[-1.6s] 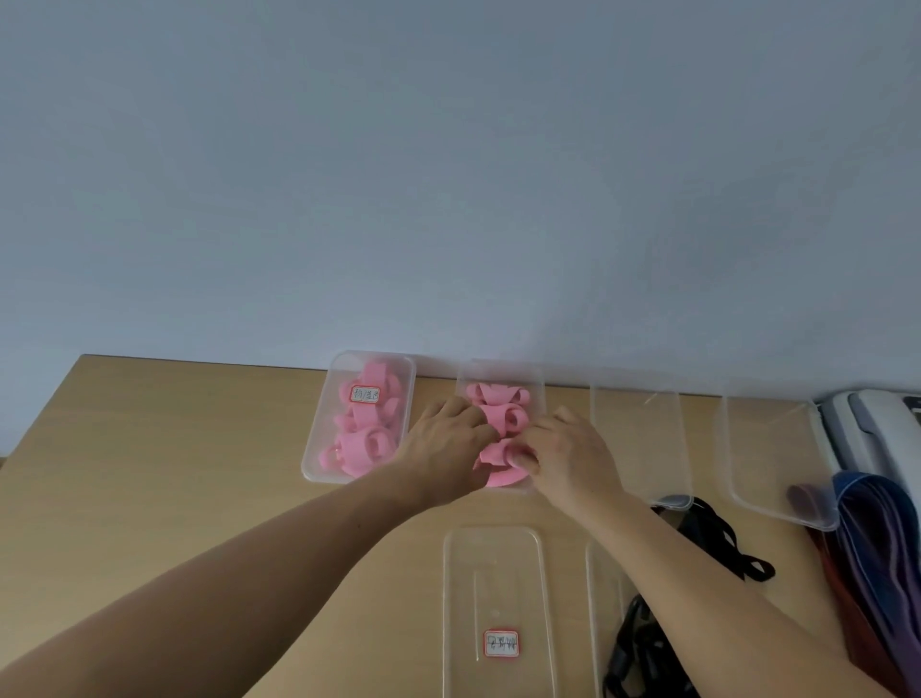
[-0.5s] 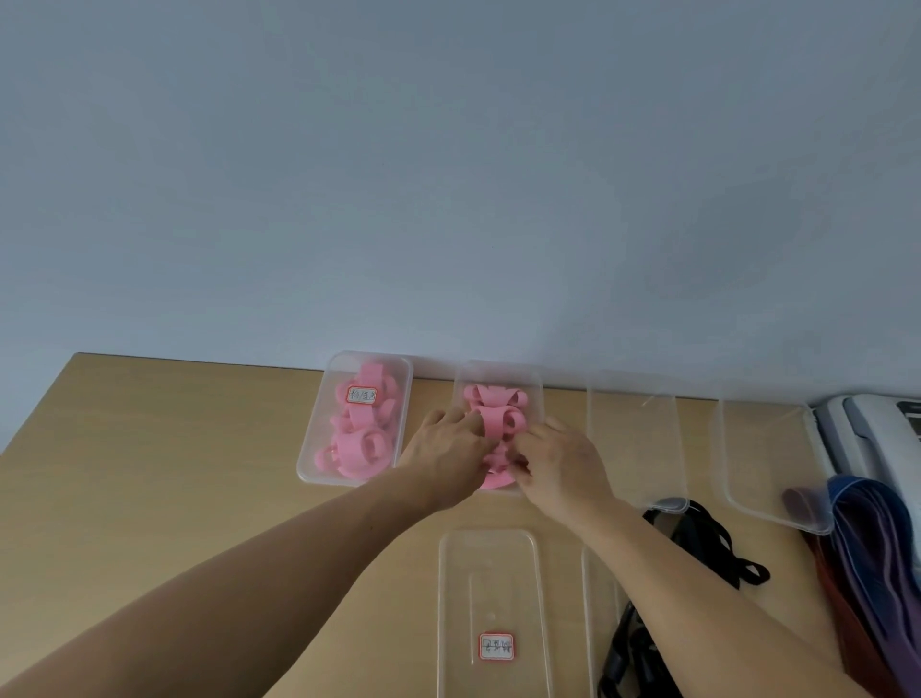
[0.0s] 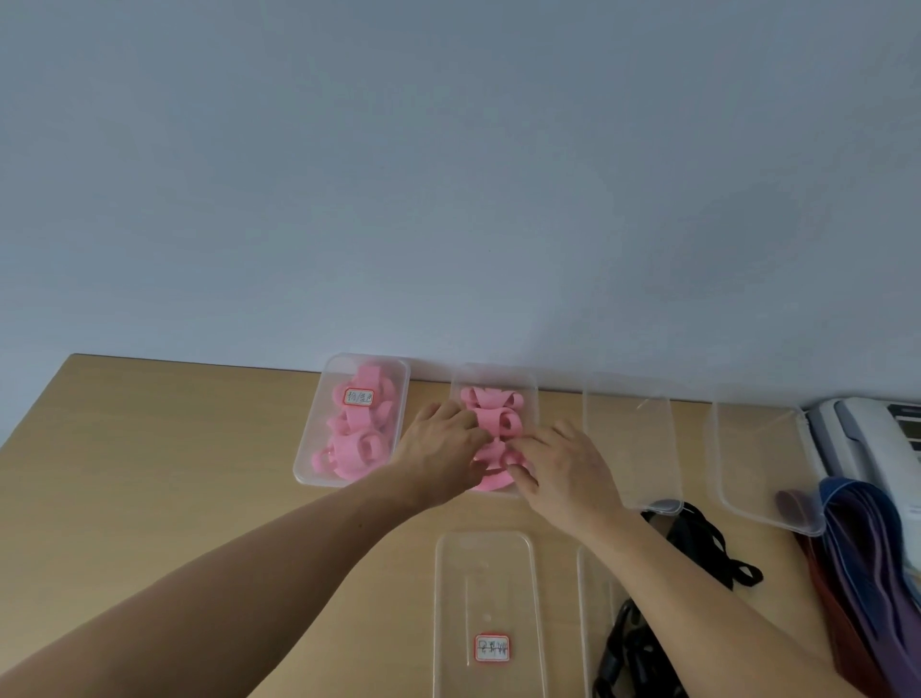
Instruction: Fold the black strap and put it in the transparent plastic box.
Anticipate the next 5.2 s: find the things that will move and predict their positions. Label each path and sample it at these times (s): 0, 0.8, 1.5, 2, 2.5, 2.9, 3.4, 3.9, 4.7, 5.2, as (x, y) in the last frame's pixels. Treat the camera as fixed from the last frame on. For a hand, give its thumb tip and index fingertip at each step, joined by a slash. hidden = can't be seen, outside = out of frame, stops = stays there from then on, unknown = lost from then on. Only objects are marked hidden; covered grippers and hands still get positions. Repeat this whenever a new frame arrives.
clear plastic lid with label: (489, 620) (489, 620) (478, 619) (467, 590) (481, 452) (492, 430) (497, 436) stops
left hand: (488, 455)/(488, 440) (453, 492)/(471, 444) (384, 602)/(403, 550) (396, 564)/(409, 526) (433, 429)/(429, 442) (440, 415)/(441, 421) (450, 418)/(450, 402) (519, 422)/(495, 372) stops
right hand: (513, 468)/(516, 458) (503, 511)/(507, 466) (448, 634)/(532, 607) (467, 561)/(490, 565) (494, 418)/(528, 411) (501, 398)/(528, 400) (527, 395)/(547, 409) (524, 391)/(544, 405) (536, 371)/(537, 393) (541, 432)/(543, 456)

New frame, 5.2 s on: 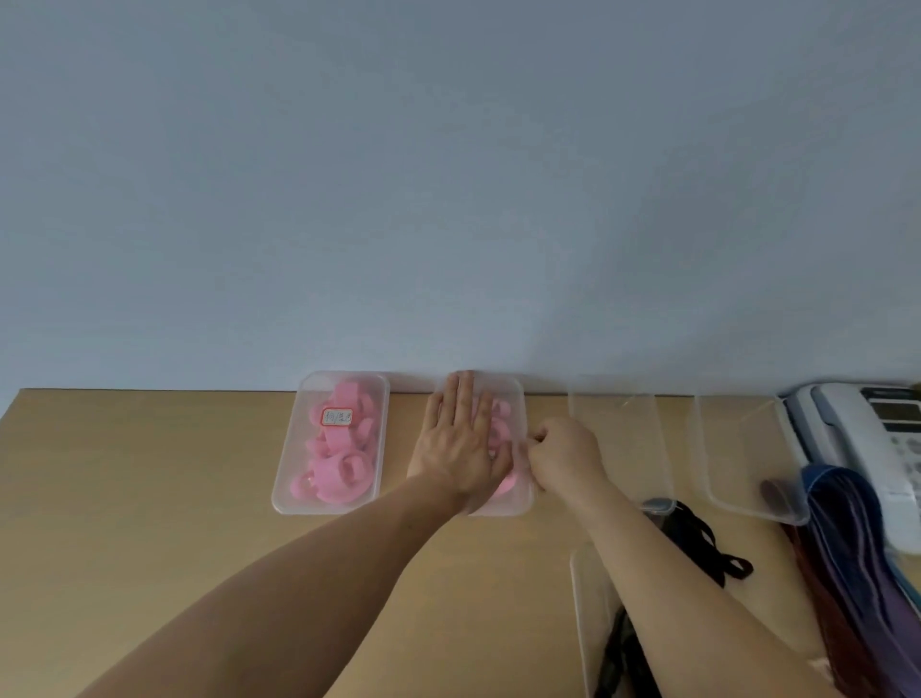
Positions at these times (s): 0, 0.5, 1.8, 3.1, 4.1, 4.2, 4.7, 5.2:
clear plastic lid with label: (486, 448) (485, 474) (533, 528) outside stops
transparent plastic box: (486, 452) (484, 459) (506, 491) outside stops
black strap with hooks: (688, 544) (688, 544) (688, 544) (674, 596) outside outside outside outside
left hand: (506, 435)/(482, 383) (504, 434)/(483, 383) (470, 438)/(472, 390) (671, 639)/(663, 612) outside outside unknown
right hand: (527, 440)/(531, 465) (525, 503)/(526, 507) (536, 463)/(542, 454) (704, 643)/(726, 609) outside unknown

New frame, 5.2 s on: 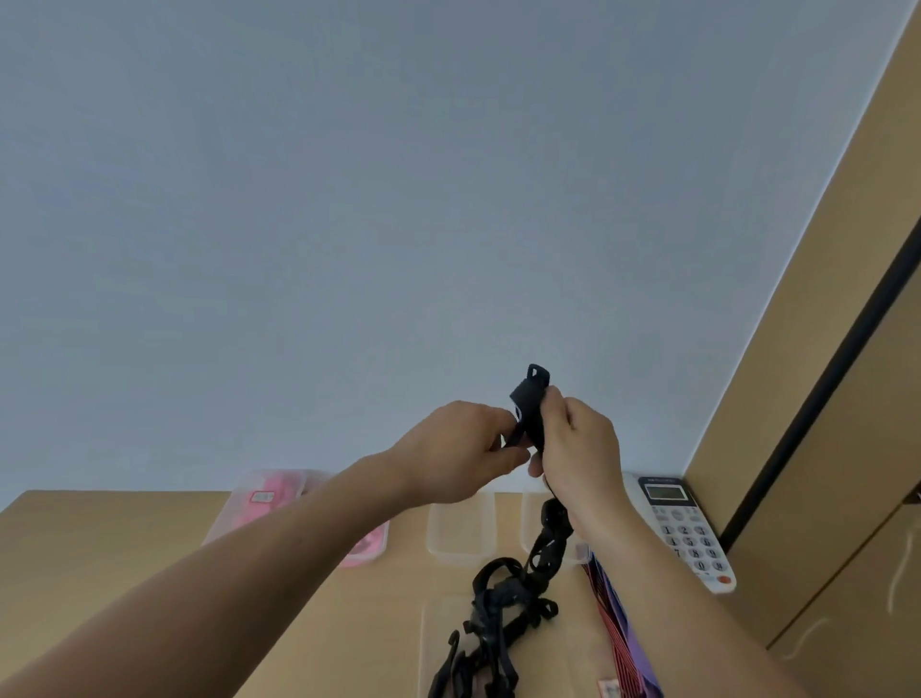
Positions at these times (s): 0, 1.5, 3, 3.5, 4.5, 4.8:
black strap with hooks: (544, 458) (534, 456) (516, 485) (529, 454) (511, 446) (497, 456)
left hand: (522, 446)/(491, 457) (505, 435)/(494, 456) (466, 427)/(469, 433) (480, 433)/(490, 409) (471, 426)/(464, 388) (471, 431)/(481, 420)
right hand: (551, 389)/(539, 434) (543, 392)/(503, 444) (498, 412)/(467, 451) (528, 399)/(487, 423) (500, 398)/(475, 422) (485, 409)/(465, 441)

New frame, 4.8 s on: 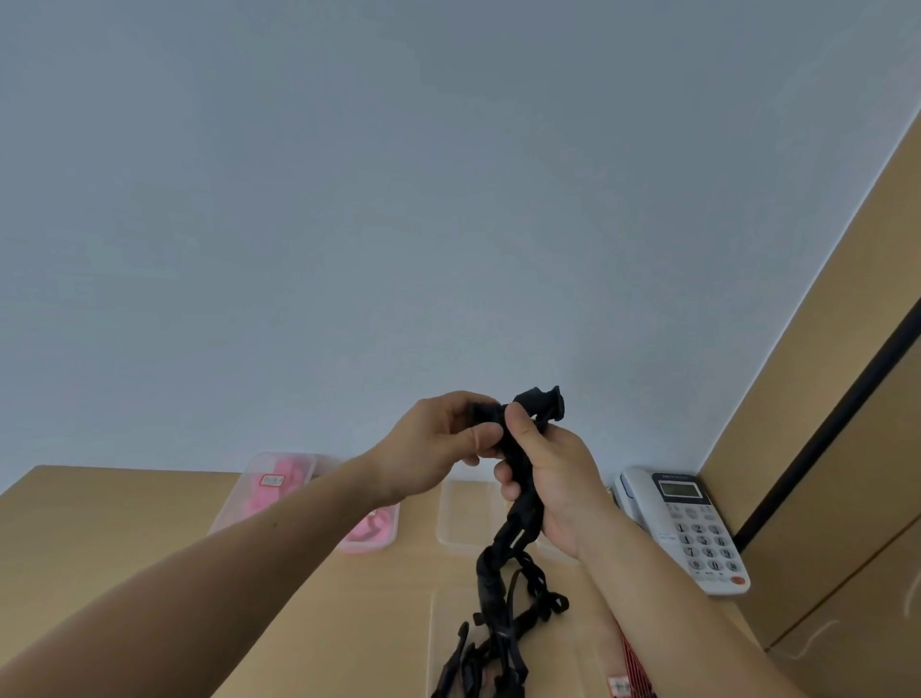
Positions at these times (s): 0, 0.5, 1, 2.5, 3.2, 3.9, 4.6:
black strap with hooks: (521, 453) (529, 466) (534, 431) (517, 449) (457, 438) (467, 446) (425, 485)
left hand: (493, 426)/(503, 414) (484, 440)/(509, 415) (498, 430)/(523, 430) (469, 457)/(486, 439) (472, 431)/(473, 425) (482, 445)/(485, 441) (432, 467)/(444, 463)
right hand: (508, 403)/(486, 436) (509, 402)/(489, 438) (507, 424)/(503, 449) (506, 418)/(493, 444) (484, 461)/(489, 428) (487, 427)/(476, 443) (416, 470)/(417, 468)

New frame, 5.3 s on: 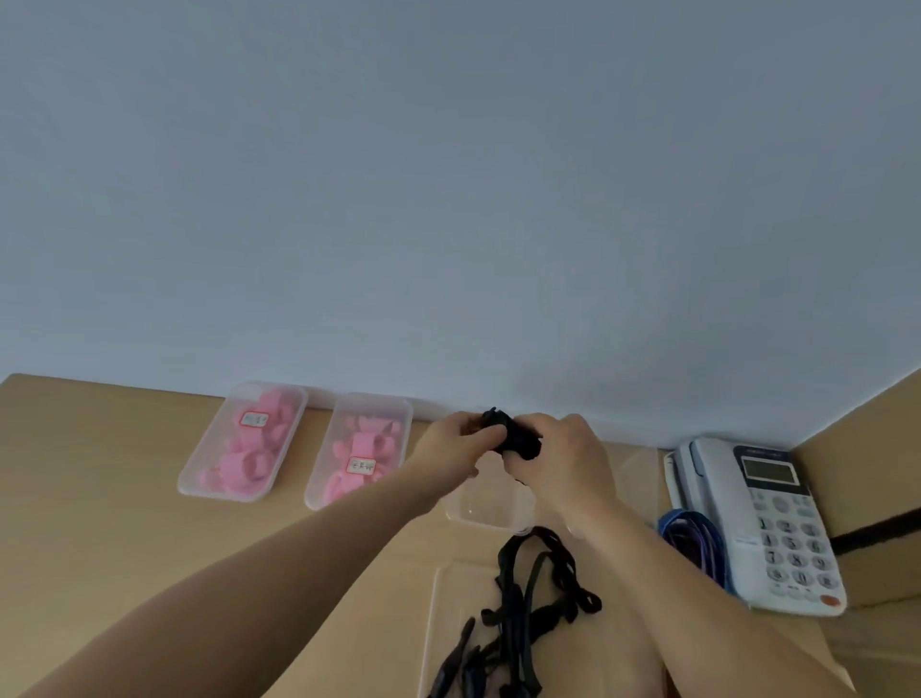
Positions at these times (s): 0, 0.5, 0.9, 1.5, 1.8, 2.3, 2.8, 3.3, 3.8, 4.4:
black strap with hooks: (511, 435) (483, 440) (477, 441) (479, 444) (478, 446) (480, 448) (497, 445) stops
black strap with hooks: (518, 619) (518, 619) (518, 619) (518, 619) (518, 619) (518, 619) (518, 619) (518, 619) (513, 633) (551, 610)
left hand: (501, 430)/(500, 425) (459, 463)/(462, 426) (456, 465)/(456, 421) (456, 461)/(461, 423) (457, 463)/(463, 422) (461, 460)/(466, 426) (465, 473)/(471, 441) (461, 615)/(477, 564) (479, 668)/(486, 611) outside/(511, 652)
right hand: (505, 450)/(504, 425) (498, 441)/(493, 433) (494, 449)/(492, 434) (500, 449)/(495, 447) (507, 456)/(500, 455) (491, 452)/(480, 435) (510, 472)/(509, 452) (520, 660)/(548, 643) (521, 669)/(523, 673) (569, 595)/(562, 600)

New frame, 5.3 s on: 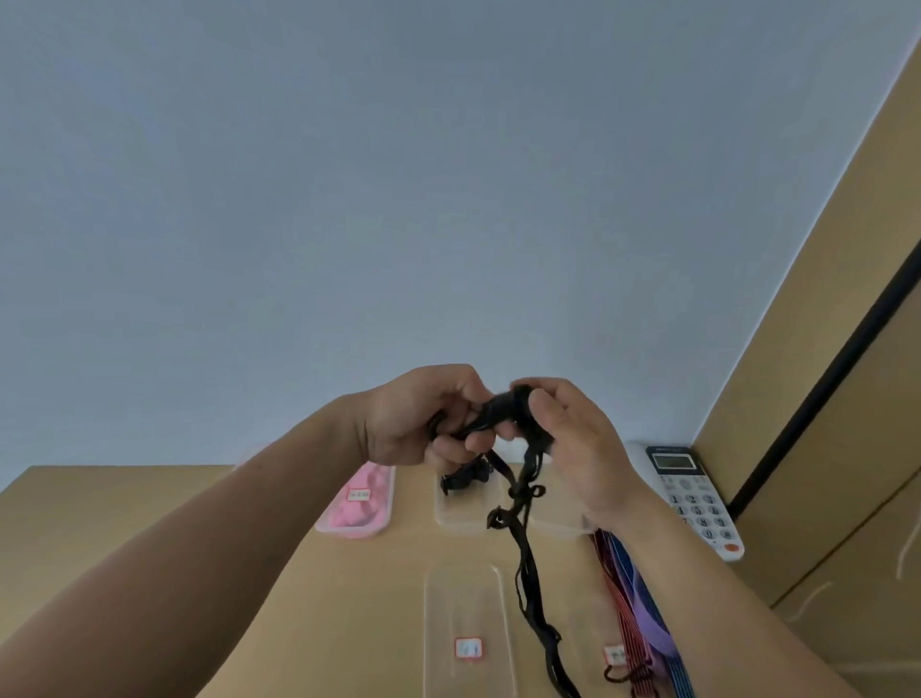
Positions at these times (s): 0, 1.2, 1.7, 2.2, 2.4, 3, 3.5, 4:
black strap with hooks: (524, 482) (585, 490) (596, 487) (585, 486) (590, 487) (598, 477) (583, 471) (574, 455)
left hand: (488, 401)/(508, 439) (540, 383)/(534, 394) (562, 397)/(550, 410) (564, 398)/(547, 414) (543, 419)/(533, 422) (561, 422)/(546, 440) (523, 432)/(528, 442) (554, 407)/(555, 444)
right hand: (521, 399)/(507, 398) (583, 386)/(552, 412) (595, 371)/(562, 405) (595, 385)/(561, 433) (596, 380)/(545, 425) (600, 378)/(560, 425) (572, 388)/(556, 447) (573, 390)/(536, 413)

